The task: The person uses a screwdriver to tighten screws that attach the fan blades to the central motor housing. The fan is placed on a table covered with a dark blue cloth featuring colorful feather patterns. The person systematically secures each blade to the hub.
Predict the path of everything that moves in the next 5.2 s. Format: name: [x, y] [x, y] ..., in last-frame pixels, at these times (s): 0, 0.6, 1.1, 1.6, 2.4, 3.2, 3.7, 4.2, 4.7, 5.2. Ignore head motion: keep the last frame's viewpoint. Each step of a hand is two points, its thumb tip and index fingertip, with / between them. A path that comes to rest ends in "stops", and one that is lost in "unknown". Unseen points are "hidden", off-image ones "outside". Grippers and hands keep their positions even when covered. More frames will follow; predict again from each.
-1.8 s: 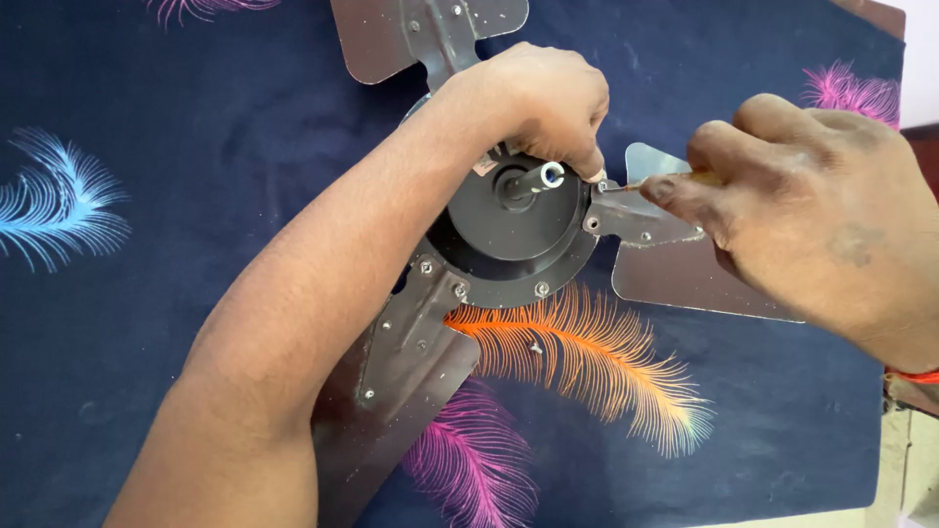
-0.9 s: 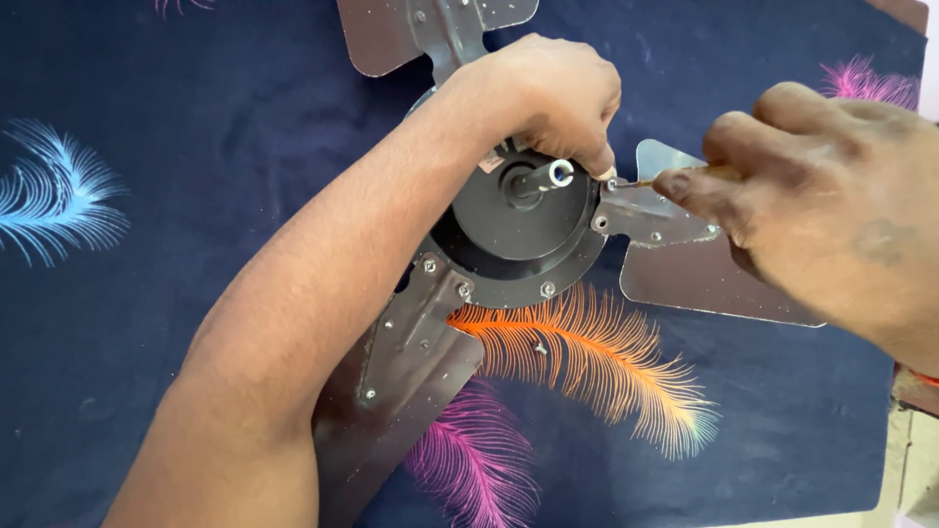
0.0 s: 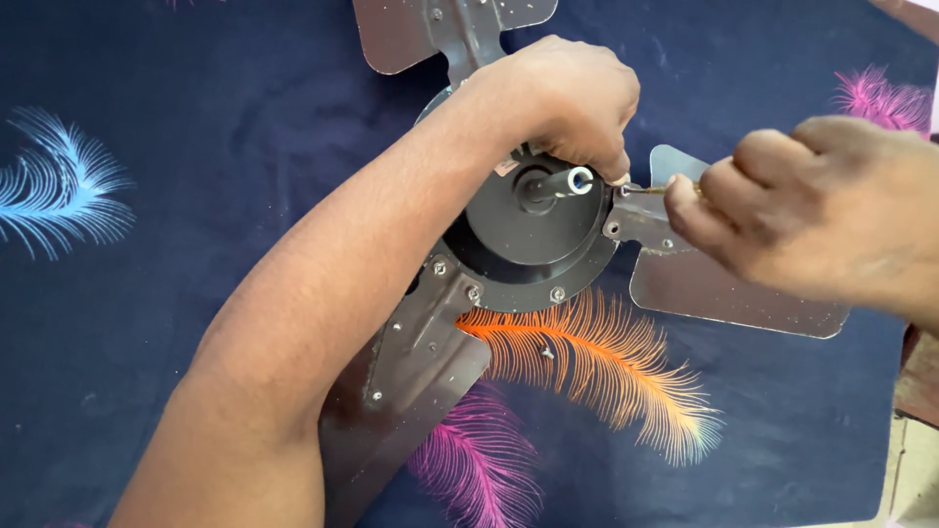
yellow-handled screwdriver: [704, 189] [706, 192] [691, 191] [699, 187] [683, 245] [677, 237] [688, 327] [602, 376] [656, 245] [637, 243]
small silver screw: [547, 352] [547, 352] [547, 352] [547, 352] [547, 352] [547, 352] [547, 352] [581, 299] [619, 238] hidden
left hand: [600, 176]/[573, 149] [604, 171]/[585, 139] [602, 178]/[576, 151] [606, 162]/[587, 136] [613, 182]/[598, 138] [606, 184]/[591, 147] [609, 185]/[592, 147] [613, 190]/[604, 143] [607, 190]/[595, 142] [602, 188]/[588, 146]
right hand: [729, 192]/[690, 170] [725, 229]/[683, 181] [725, 216]/[680, 172] [710, 187]/[712, 175] [641, 261]/[659, 188] [643, 259]/[652, 194] [653, 322]/[667, 317] [590, 374]/[589, 345] [635, 243]/[651, 222] [628, 246]/[634, 225]

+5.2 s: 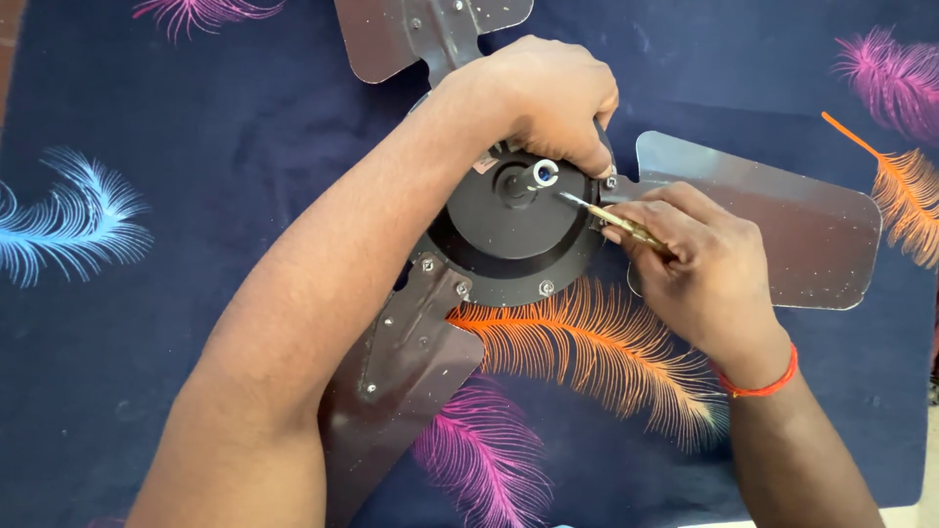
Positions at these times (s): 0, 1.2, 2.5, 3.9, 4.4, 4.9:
yellow-handled screwdriver: [625, 226] [628, 222] [733, 227] [708, 200] [691, 230] [697, 220]
left hand: [591, 174]/[576, 134] [595, 175]/[578, 133] [593, 181]/[580, 138] [592, 176]/[576, 131] [590, 170]/[574, 129] [598, 145]/[573, 131]
right hand: [617, 230]/[619, 208] [601, 228]/[623, 209] [731, 237]/[847, 232] [681, 218]/[766, 168] [642, 248]/[739, 216] [657, 223]/[742, 193]

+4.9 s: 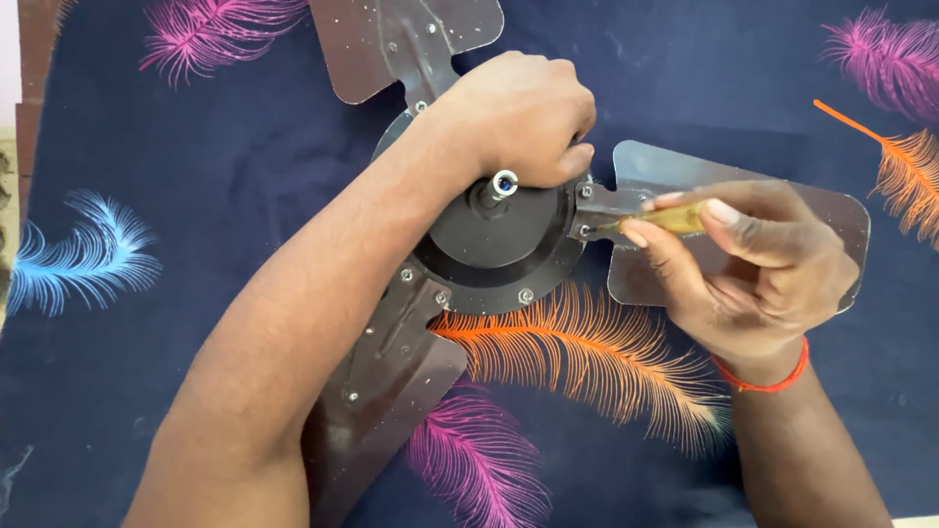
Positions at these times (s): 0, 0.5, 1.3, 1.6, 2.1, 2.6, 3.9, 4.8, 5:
yellow-handled screwdriver: [663, 220] [648, 217] [664, 223] [656, 239] [646, 265] [660, 259] [673, 251] [643, 271] [649, 253]
three-blade ceiling fan: [486, 205] [487, 201] [479, 206] [482, 198] [478, 197] [477, 184] [495, 196] [487, 186] [486, 186]
small silver screw: [584, 230] [583, 228] [582, 251] [577, 269] [574, 278] [573, 255] [598, 282] [585, 273] [588, 270]
left hand: [577, 152]/[553, 140] [574, 141]/[550, 131] [526, 268]/[430, 153] [537, 265]/[461, 150] [548, 263]/[463, 145] [544, 253]/[462, 136] [554, 255]/[476, 138] [549, 252]/[470, 132] [549, 249]/[470, 132]
right hand: [629, 226]/[700, 190] [632, 232]/[684, 193] [651, 236]/[723, 202] [648, 250]/[710, 219] [630, 268]/[696, 251] [632, 271]/[729, 254] [664, 260]/[735, 237] [629, 272]/[691, 259] [646, 264]/[702, 243]

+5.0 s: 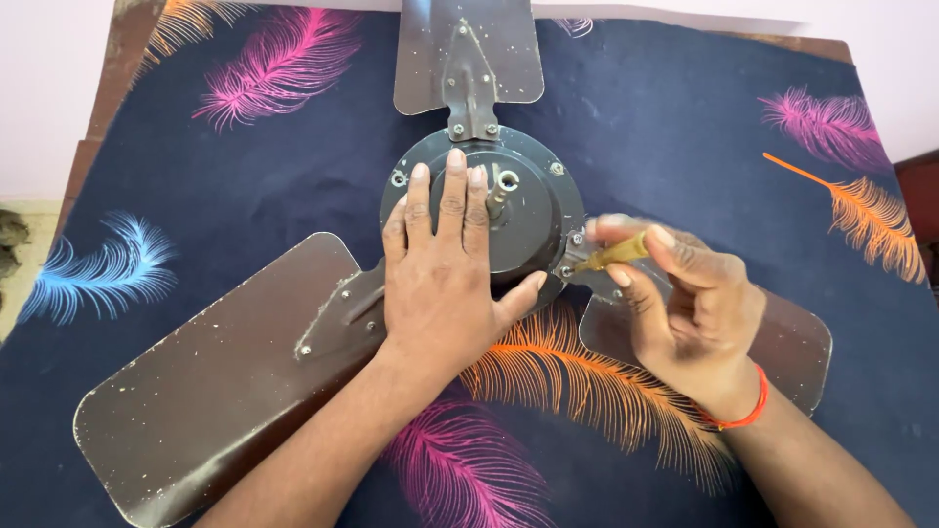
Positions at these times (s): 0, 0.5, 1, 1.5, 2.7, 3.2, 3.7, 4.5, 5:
yellow-handled screwdriver: [616, 254] [621, 252] [625, 253] [628, 246] [632, 259] [631, 261] [628, 262] [617, 271] [643, 246]
right hand: [617, 272]/[654, 233] [607, 274]/[653, 231] [605, 267]/[669, 229] [620, 267]/[678, 224] [626, 271]/[668, 230] [626, 271]/[661, 235] [623, 268]/[661, 231] [612, 279]/[654, 245] [637, 258]/[686, 230]

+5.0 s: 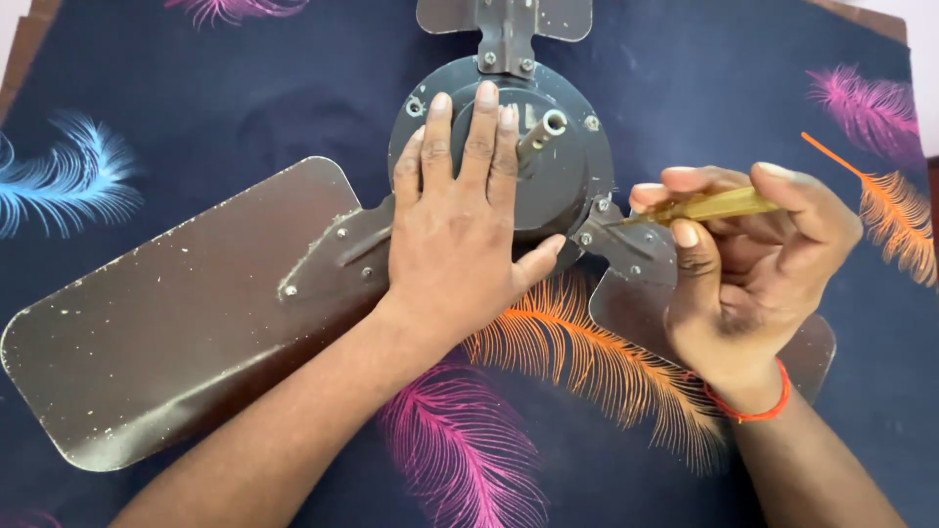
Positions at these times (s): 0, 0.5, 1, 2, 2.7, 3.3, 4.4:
yellow-handled screwdriver: [697, 208] [682, 224] [671, 228] [681, 231] [686, 229] [685, 226] [677, 229]
right hand: [683, 220]/[757, 194] [670, 234]/[738, 204] [657, 237]/[728, 204] [655, 241]/[751, 212] [657, 233]/[764, 203] [660, 233]/[761, 201] [683, 227]/[741, 198]

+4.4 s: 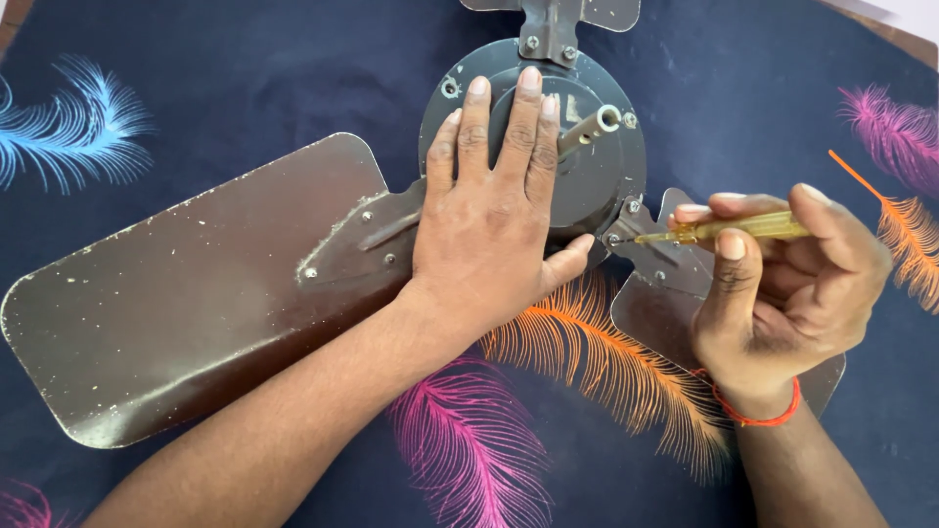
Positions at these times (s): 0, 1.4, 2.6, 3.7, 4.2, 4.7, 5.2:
yellow-handled screwdriver: [722, 230] [792, 189] [736, 190] [712, 203] [707, 229] [717, 232] [717, 231]
small silver screw: [634, 207] [634, 207] [632, 205] [637, 216] [643, 230] stops
right hand: [728, 228]/[796, 205] [764, 218]/[882, 173] [712, 195]/[793, 165] [742, 189]/[744, 190] [726, 238]/[734, 224] [788, 277]/[686, 233] [785, 282]/[682, 236]

